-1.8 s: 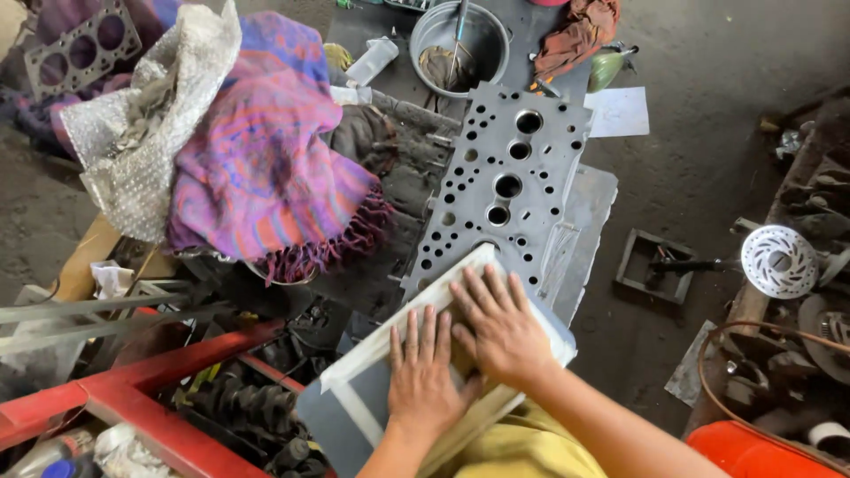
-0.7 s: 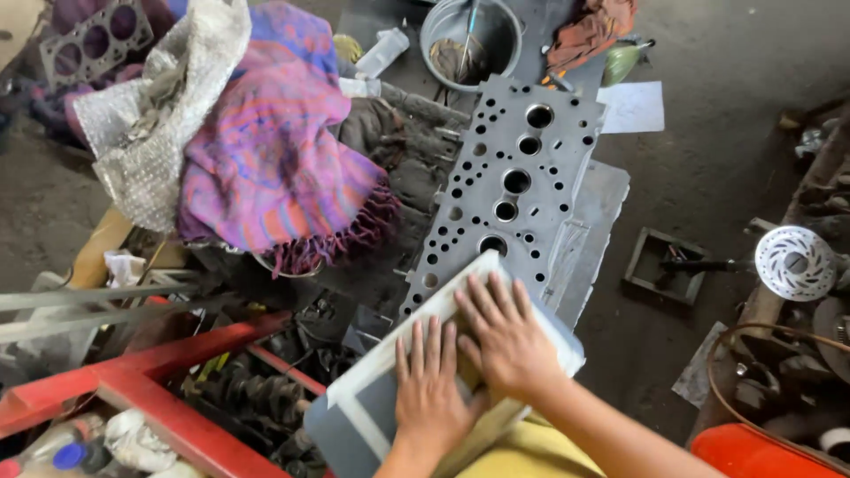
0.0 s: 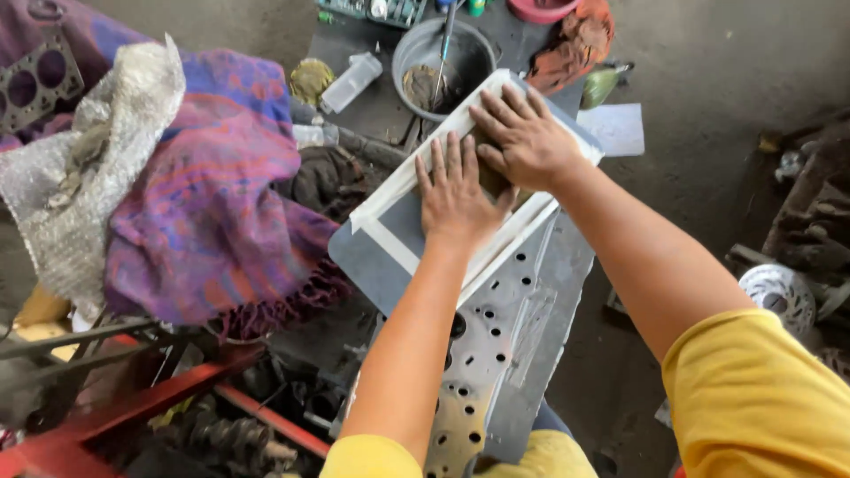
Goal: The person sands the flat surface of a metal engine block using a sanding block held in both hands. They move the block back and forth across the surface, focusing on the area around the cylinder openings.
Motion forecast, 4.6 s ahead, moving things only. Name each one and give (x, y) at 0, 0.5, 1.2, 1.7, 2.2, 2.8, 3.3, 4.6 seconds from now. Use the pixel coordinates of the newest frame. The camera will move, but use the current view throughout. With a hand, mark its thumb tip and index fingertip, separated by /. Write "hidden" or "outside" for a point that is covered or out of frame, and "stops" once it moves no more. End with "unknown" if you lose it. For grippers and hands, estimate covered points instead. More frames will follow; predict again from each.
gray sanding plate with white taped edges: (465, 197) (403, 457) (463, 190) (403, 448) (445, 298) (432, 315) (411, 413) (413, 365)
left hand: (512, 204)/(466, 147) (458, 459)/(414, 394) (509, 183)/(460, 131) (458, 449)/(415, 379) (491, 300)/(444, 242) (475, 328)/(439, 259) (466, 415)/(420, 351) (463, 360)/(417, 299)
right hand: (474, 161)/(468, 116) (419, 415)/(419, 364) (473, 144)/(467, 101) (421, 399)/(424, 344) (456, 257)/(453, 212) (447, 272)/(444, 225) (426, 367)/(427, 315) (424, 313)/(424, 264)

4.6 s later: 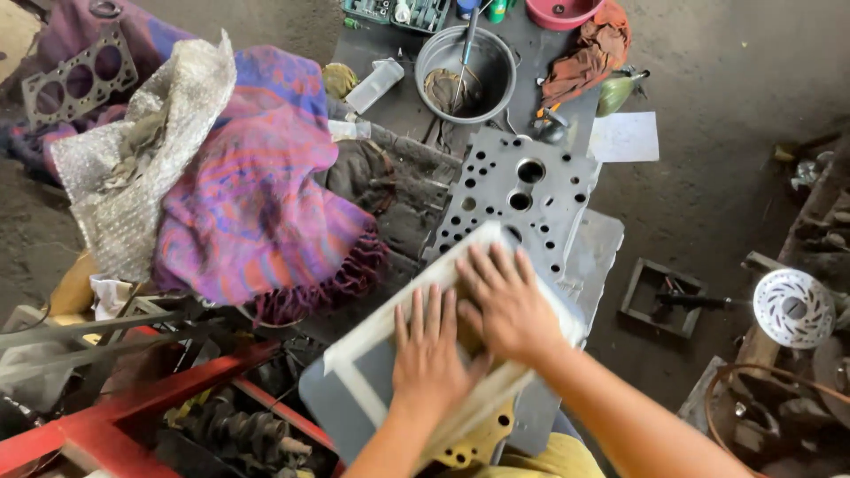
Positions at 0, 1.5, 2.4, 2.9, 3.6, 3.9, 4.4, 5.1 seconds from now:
gray sanding plate with white taped edges: (444, 356) (505, 173) (451, 348) (480, 212) (445, 357) (475, 196) (414, 431) (502, 179)
left hand: (492, 352)/(448, 292) (549, 181)/(518, 119) (502, 352)/(460, 291) (527, 221)/(487, 162) (495, 360)/(453, 297) (519, 200)/(484, 141) (456, 435)/(429, 370) (553, 179)/(512, 123)
right hand: (456, 305)/(456, 257) (525, 134)/(527, 91) (465, 305)/(467, 257) (495, 175)/(494, 131) (458, 311)/(460, 262) (489, 155)/(490, 112) (430, 387)/(430, 337) (518, 137)/(515, 93)

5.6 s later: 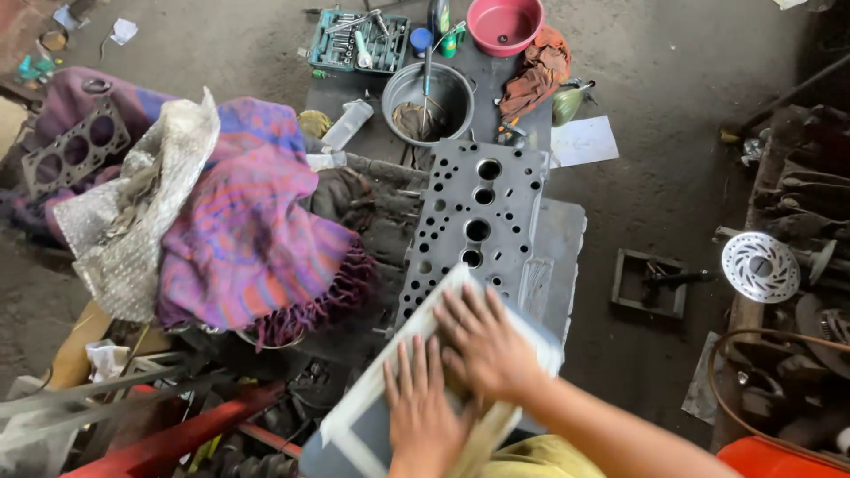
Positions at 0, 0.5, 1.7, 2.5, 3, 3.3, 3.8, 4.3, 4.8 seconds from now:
gray sanding plate with white taped edges: (432, 396) (463, 282) (449, 329) (441, 337) (438, 299) (440, 181) (416, 419) (447, 230) (436, 284)
left hand: (487, 398)/(436, 338) (513, 268)/(463, 227) (498, 322)/(450, 274) (491, 340)/(441, 288) (482, 283)/(435, 243) (480, 163)/(433, 129) (449, 419)/(412, 374) (488, 224)/(444, 177) (479, 283)/(440, 229)
right hand: (442, 352)/(434, 307) (475, 241)/(465, 201) (460, 285)/(451, 244) (449, 299)/(439, 258) (444, 251)/(434, 214) (445, 138)/(435, 106) (417, 390)/(408, 340) (453, 190)/(446, 156) (447, 241)/(440, 202)

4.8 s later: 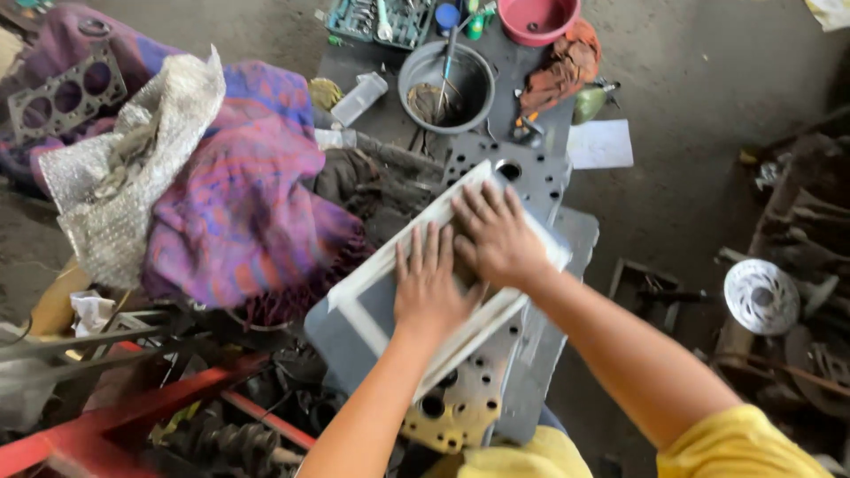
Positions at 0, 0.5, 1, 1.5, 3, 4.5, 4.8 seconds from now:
gray sanding plate with white taped edges: (438, 288) (424, 374) (468, 196) (422, 452) (447, 332) (482, 179) (489, 164)
left hand: (483, 292)/(448, 231) (477, 368)/(432, 309) (514, 193)/(474, 142) (476, 466)/(441, 387) (500, 334)/(463, 274) (524, 192)/(502, 129) (530, 165)/(508, 104)
right hand: (455, 244)/(453, 201) (441, 324)/(443, 279) (484, 155)/(481, 114) (447, 410)/(448, 356) (469, 286)/(470, 243) (505, 147)/(512, 109) (511, 119)/(518, 82)

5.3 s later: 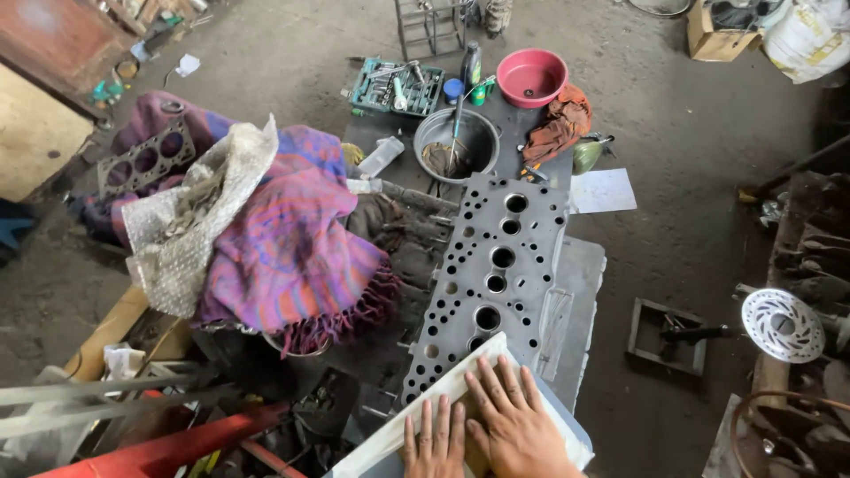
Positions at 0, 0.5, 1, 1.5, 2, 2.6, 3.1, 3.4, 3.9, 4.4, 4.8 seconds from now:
gray sanding plate with white taped edges: (461, 438) (492, 226) (480, 300) (465, 381) (495, 203) (449, 440) (492, 203) (483, 267) (450, 423) (491, 201) (445, 435)
left hand: (460, 432)/(464, 400) (526, 230)/(500, 181) (518, 303)/(486, 250) (519, 382)/(473, 327) (536, 197)/(502, 156) (464, 442)/(450, 401) (534, 199)/(498, 158) (520, 270)/(489, 218) (499, 431)/(458, 365) (530, 191)/(491, 154) (499, 442)/(456, 372)
right hand: (466, 422)/(466, 371) (505, 195)/(506, 162) (492, 262)/(491, 226) (480, 339)/(476, 297) (511, 166)/(507, 136) (457, 418)/(456, 367) (510, 168)/(505, 139) (495, 228)/(493, 194) (466, 380)/(465, 332) (501, 162)/(496, 133) (462, 387)/(463, 337)

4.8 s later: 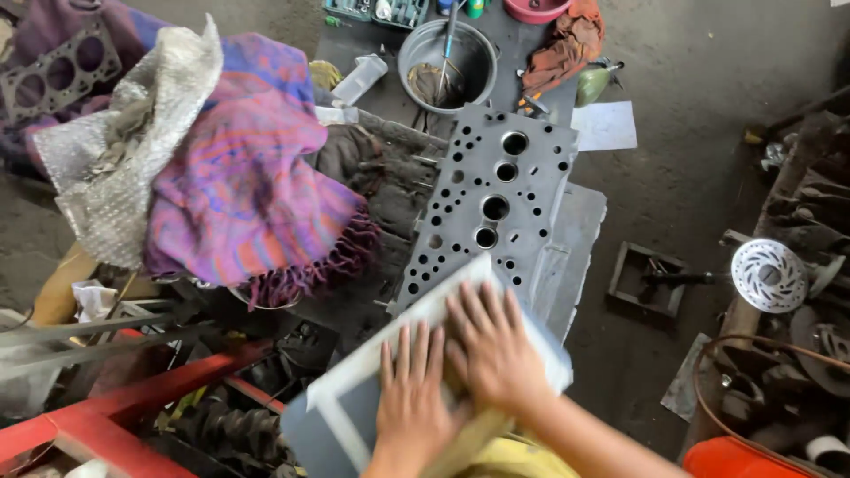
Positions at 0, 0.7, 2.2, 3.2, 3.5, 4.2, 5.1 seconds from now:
gray sanding plate with white taped edges: (426, 390) (481, 130) (466, 246) (487, 154) (438, 343) (486, 133) (458, 261)
left hand: (482, 395)/(440, 326) (530, 120)/(490, 68) (512, 254)/(482, 188) (537, 156)/(501, 98) (491, 344)/(450, 285) (511, 125)/(492, 78) (485, 250)/(470, 205)
right hand: (446, 343)/(449, 291) (501, 80)/(499, 41) (487, 204)/(491, 160) (507, 111)/(505, 75) (456, 299)/(454, 252) (479, 107)/(483, 71) (455, 235)/(459, 195)

